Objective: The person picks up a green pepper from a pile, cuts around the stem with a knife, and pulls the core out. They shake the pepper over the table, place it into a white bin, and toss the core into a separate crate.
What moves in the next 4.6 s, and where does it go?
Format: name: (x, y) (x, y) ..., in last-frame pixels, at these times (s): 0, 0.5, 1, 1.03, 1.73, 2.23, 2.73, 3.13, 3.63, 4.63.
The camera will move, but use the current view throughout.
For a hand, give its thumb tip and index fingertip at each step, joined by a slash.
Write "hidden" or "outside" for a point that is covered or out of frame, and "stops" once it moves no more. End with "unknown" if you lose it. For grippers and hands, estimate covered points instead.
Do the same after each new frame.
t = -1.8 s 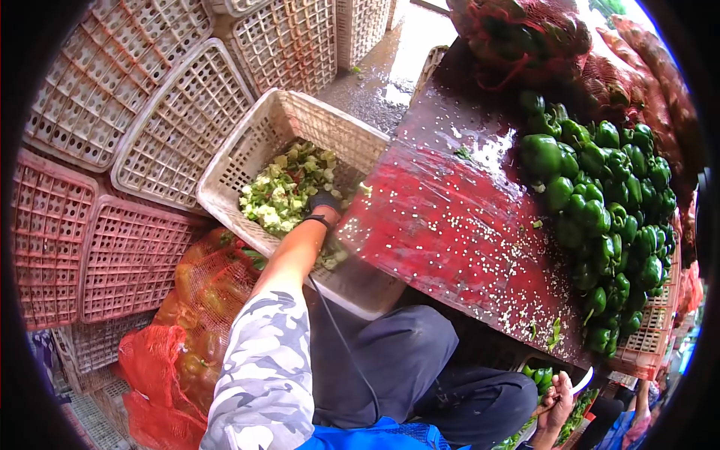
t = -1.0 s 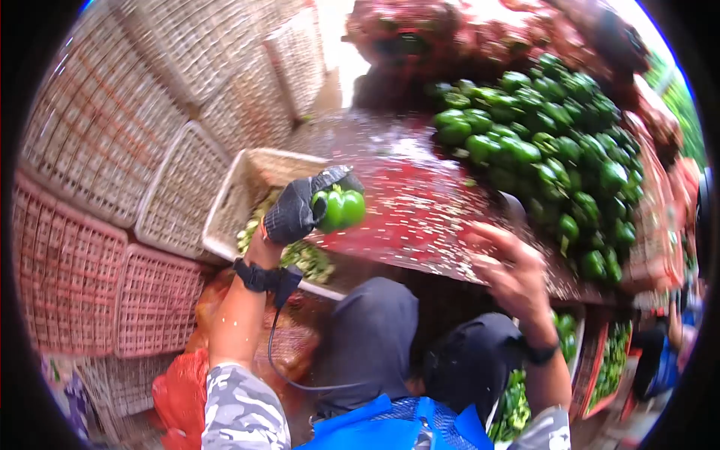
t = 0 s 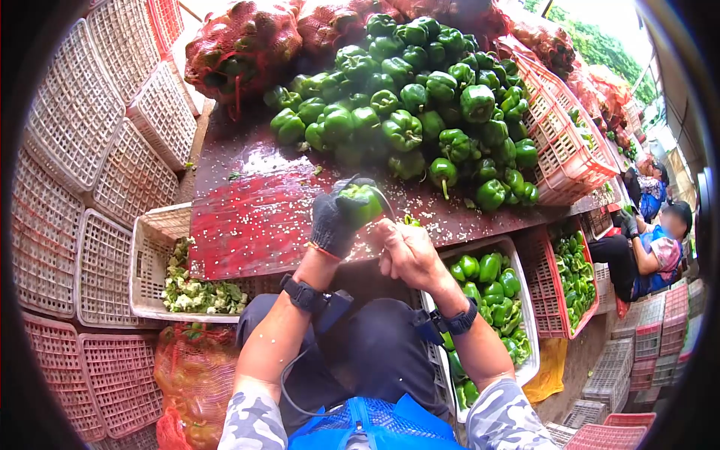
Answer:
curved knife: (385, 206) hidden hidden hidden (398, 205) (419, 212) (454, 212) (511, 264) (427, 228) (389, 189)
green bell pepper: (358, 205) (356, 190) (381, 216) (380, 215) (375, 220) (389, 227) (375, 219) (350, 208) (400, 243) hidden
left hand: (371, 206)/(371, 188) (344, 185)/(351, 184) (374, 201)/(371, 201) (376, 202)/(373, 203) (375, 217)/(380, 207) (392, 237)/(388, 205) (346, 197)/(358, 205) (321, 184)/(344, 186) (389, 237)/(389, 222) (385, 201)/(381, 204)
right hand: (385, 223)/(373, 244) (383, 254)/(384, 252) (376, 236)/(379, 202) (376, 235)/(378, 202) (375, 240)/(381, 211) (383, 242)/(393, 212) (410, 229)/(412, 216) (486, 280)/(498, 269) (419, 264)/(429, 234) (385, 217)/(381, 205)

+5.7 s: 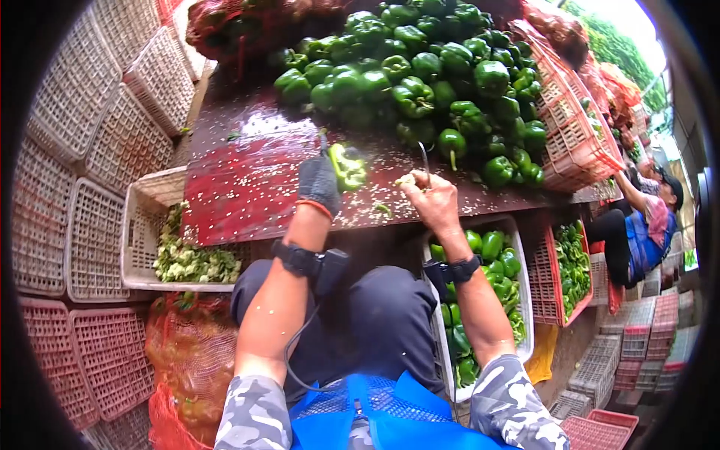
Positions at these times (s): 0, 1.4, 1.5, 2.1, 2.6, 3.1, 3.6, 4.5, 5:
curved knife: (425, 164) (539, 284) (521, 287) (515, 175) (513, 165) (426, 164) (413, 168) (425, 165) (421, 168)
green bell pepper: (347, 168) (528, 290) (520, 291) hidden hidden hidden hidden hidden hidden
green bell pepper: (497, 172) (497, 172) (497, 172) (497, 172) (486, 172) (393, 174) (380, 168) (390, 173) (385, 175)
left hand: (321, 141)/(344, 150) (356, 164)/(368, 164) (355, 164)/(368, 164) (350, 161)/(365, 162) (396, 183)/(398, 166) (408, 188)/(403, 168) (392, 182)/(394, 169) (381, 162)/(386, 155) (403, 184)/(392, 169)
right hand: (405, 185)/(408, 178) (524, 293)/(536, 286) (513, 297)/(523, 291) (497, 188)/(519, 177) (483, 184)/(493, 162) (418, 179)/(412, 167) (415, 179)/(399, 211) (397, 185)/(401, 157) (396, 184)/(393, 164)

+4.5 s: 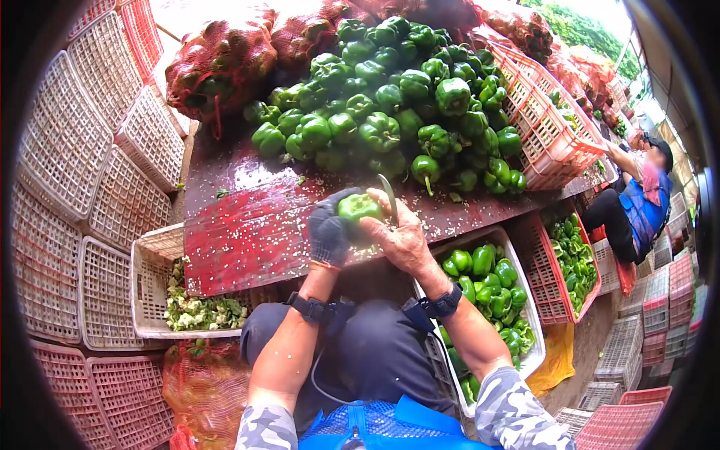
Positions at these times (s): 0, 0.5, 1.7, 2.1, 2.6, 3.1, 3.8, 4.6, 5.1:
curved knife: (389, 199) (386, 203) hidden (337, 189) (353, 175) (361, 168) (355, 176) (386, 202) (553, 309)
green bell pepper: (359, 213) (356, 215) (340, 214) hidden hidden hidden (332, 224) (355, 220) (536, 316)
left hand: (349, 204)/(355, 195) (375, 220)/(363, 207) (341, 229)/(340, 229) (337, 214)/(335, 213) (350, 207)/(346, 208) (353, 211)/(349, 210) (326, 227)/(324, 224) (333, 219)/(341, 190) (304, 202)/(308, 184)
right hand: (364, 224)/(368, 195) (364, 223)/(360, 204) (342, 230)/(332, 195) (352, 214)/(338, 198) (359, 201)/(344, 187) (356, 199)/(344, 185) (340, 203)/(334, 188) (363, 227)/(360, 224) (529, 314)/(540, 305)

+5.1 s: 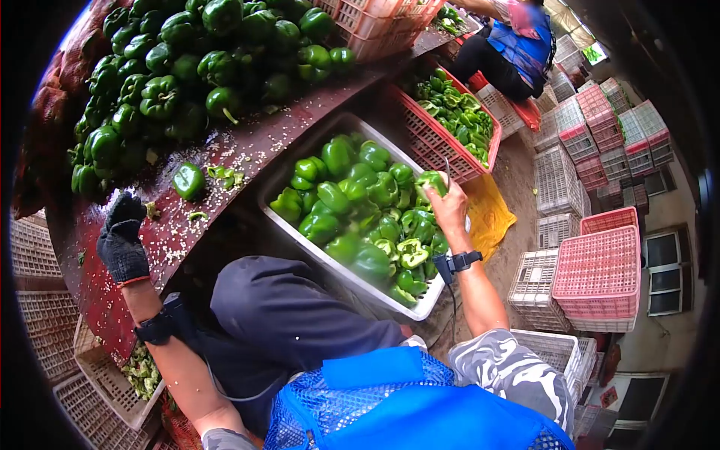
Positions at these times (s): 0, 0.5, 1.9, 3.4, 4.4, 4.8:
curved knife: (448, 172) hidden hidden (207, 54) (143, 159) (175, 191)
green bell pepper: (431, 187) (417, 195) hidden hidden hidden hidden
green bell pepper: (186, 124) (186, 124) (186, 124) (194, 102) (156, 175) (140, 179)
left hand: (123, 219)/(120, 199) (117, 214)/(119, 195) (98, 196)/(104, 182) (133, 181)/(114, 149) (135, 172)/(137, 158) (133, 188)/(129, 177)
right hand: (420, 189)/(430, 174) (420, 201)/(426, 189) (423, 218)/(433, 192) (180, 90)/(192, 80) (145, 172)/(168, 201) (172, 207)/(194, 216)

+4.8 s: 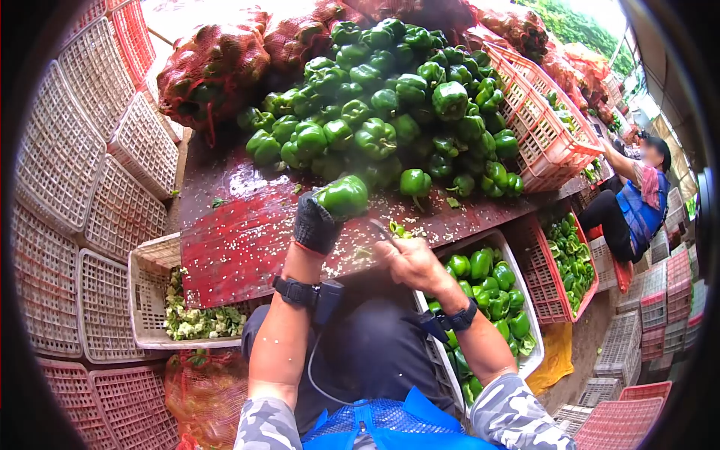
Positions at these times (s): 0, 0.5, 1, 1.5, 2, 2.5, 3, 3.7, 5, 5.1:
curved knife: (385, 233) (385, 196) (364, 206) (389, 203) (429, 191) (398, 196) (349, 209) (348, 202) (332, 193) (331, 191)
green bell pepper: (343, 197) (367, 213) (360, 219) (364, 220) (352, 209) (325, 203) (348, 222) (342, 214) (340, 205) (339, 203)
left hand: (357, 208)/(359, 198) (357, 207)/(357, 204) (367, 223)/(369, 211) (364, 233)/(367, 210) (354, 212)/(354, 197) (316, 202)/(328, 185) (350, 231)/(350, 221) (340, 222)/(341, 221) (330, 210)/(324, 211) (325, 205)/(320, 207)
right hand: (379, 244)/(386, 259) (378, 230)/(382, 192) (372, 238)/(371, 205) (374, 239)/(369, 205) (391, 215)/(393, 191) (376, 227)/(380, 203) (361, 236)/(353, 206) (356, 225)/(347, 206) (340, 220)/(339, 205) (339, 217)/(338, 203)

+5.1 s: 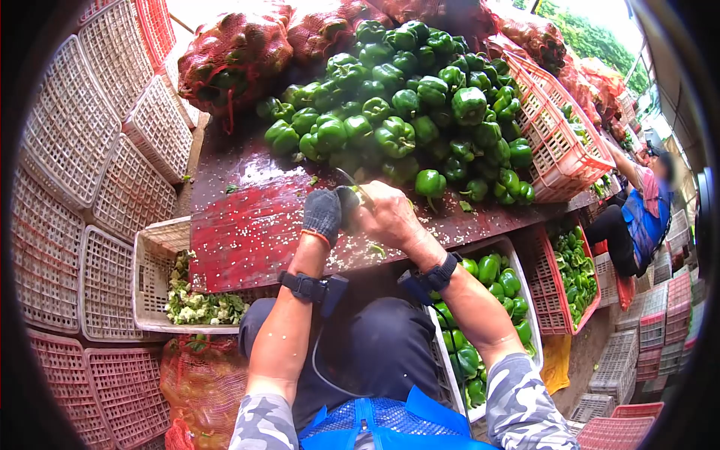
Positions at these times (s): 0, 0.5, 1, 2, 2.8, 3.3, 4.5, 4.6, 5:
curved knife: (350, 183) (349, 173) (337, 186) (368, 183) (371, 174) (354, 169) (357, 175) (357, 175) (344, 178)
green bell pepper: (353, 198) (349, 192) (345, 205) (355, 205) (339, 204) (335, 188) (330, 180) (328, 179) (320, 176)
left hand: (341, 198)/(335, 200) (330, 192)/(326, 200) (341, 205)/(338, 211) (347, 201)/(340, 202) (326, 183)/(331, 189) (337, 195)/(323, 187) (314, 182)/(315, 187) (311, 180)/(313, 187) (301, 175)/(306, 183)
right hand: (356, 210)/(356, 196) (350, 201)/(355, 195) (349, 216)/(345, 196) (349, 214)/(357, 204) (343, 202)/(343, 199) (338, 204)/(343, 194) (336, 202)/(342, 189) (335, 202)/(341, 189) (327, 200)/(332, 186)

